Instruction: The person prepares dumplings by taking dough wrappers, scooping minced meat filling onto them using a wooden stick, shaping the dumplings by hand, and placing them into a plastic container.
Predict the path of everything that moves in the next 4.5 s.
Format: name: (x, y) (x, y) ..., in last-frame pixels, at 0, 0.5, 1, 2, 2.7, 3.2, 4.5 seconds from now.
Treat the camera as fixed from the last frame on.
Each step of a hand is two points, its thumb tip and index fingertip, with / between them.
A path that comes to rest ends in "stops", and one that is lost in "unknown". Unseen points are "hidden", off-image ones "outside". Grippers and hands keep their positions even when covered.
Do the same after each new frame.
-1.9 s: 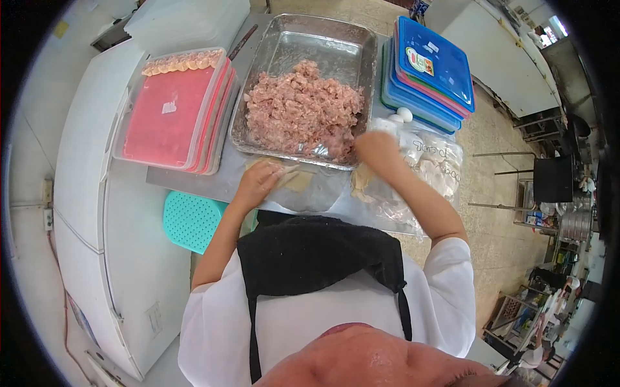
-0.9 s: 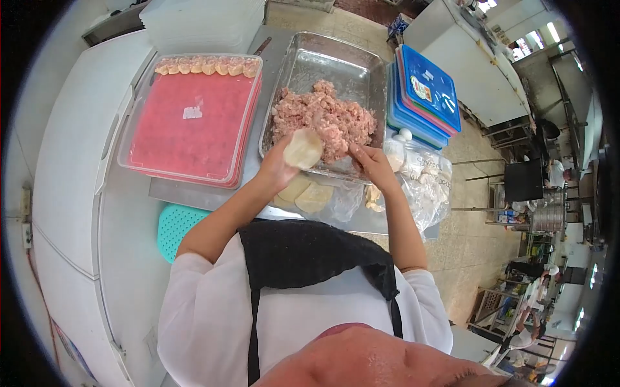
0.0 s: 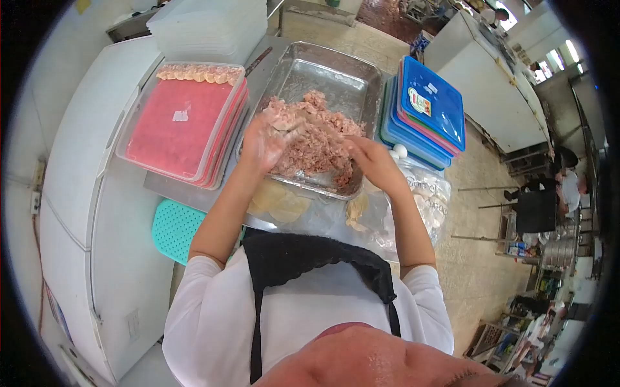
wooden stick: (325, 134) (316, 164) (331, 155) (251, 152) (326, 192) (353, 184) (326, 194)
round dumpling wrapper: (281, 126) (289, 156) (284, 142) (231, 139) (221, 87) (228, 84) (227, 88)
round dumpling wrapper: hidden hidden hidden hidden hidden (265, 195) (234, 236)
left hand: (270, 107)/(284, 101) (299, 173)/(305, 148) (296, 158)/(286, 126) (231, 159)/(236, 139) (219, 97)/(222, 70) (228, 92)/(231, 65) (226, 227)/(237, 214)
right hand: (346, 146)/(342, 143) (336, 169)/(328, 162) (350, 162)/(349, 155) (269, 177)/(277, 165) (327, 217)/(331, 207) (356, 191)/(368, 199) (345, 196)/(348, 196)

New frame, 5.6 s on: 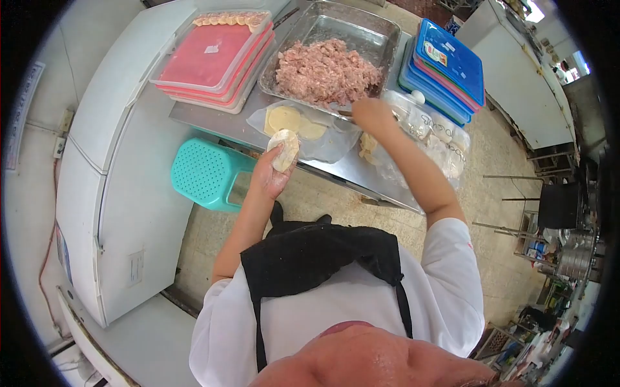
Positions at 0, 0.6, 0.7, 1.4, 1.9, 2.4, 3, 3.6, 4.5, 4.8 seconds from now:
wooden stick: (342, 113) (322, 82) (321, 79) (312, 67) (337, 76) (335, 73) (330, 63) (291, 73) (287, 127) (320, 164)
round dumpling wrapper: (284, 150) (277, 88) (289, 73) (292, 56) (300, 58) (299, 50) (293, 57) (275, 63) (257, 118) (267, 144)
left hand: (280, 145)/(285, 136) (264, 78)/(280, 75) (271, 59)/(294, 57) (274, 30)/(305, 34) (310, 71)/(314, 35) (308, 64)/(310, 19) (305, 68)/(305, 60) (281, 81)/(295, 58) (270, 150)/(281, 103) (281, 171)/(274, 120)
right hand: (359, 111)/(362, 113) (325, 83)/(327, 97) (322, 83)/(324, 91) (328, 95)/(330, 84) (352, 88)/(344, 89) (350, 81)/(338, 93) (351, 84)/(354, 74) (307, 93)/(312, 90) (321, 164)/(329, 148) (338, 199)/(334, 196)

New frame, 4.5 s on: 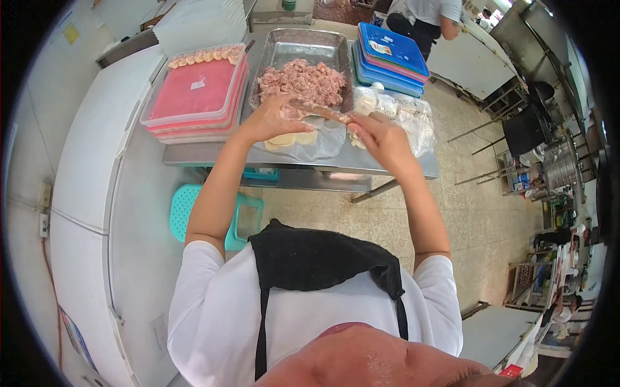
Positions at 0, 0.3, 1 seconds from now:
wooden stick: (320, 111) (347, 137) (329, 120)
round dumpling wrapper: (293, 110) (306, 127) (295, 120)
left hand: (310, 132)/(304, 99) (323, 147)/(302, 113) (308, 135)/(302, 117)
right hand: (355, 129)/(355, 118) (371, 156)/(362, 162) (355, 139)/(355, 130)

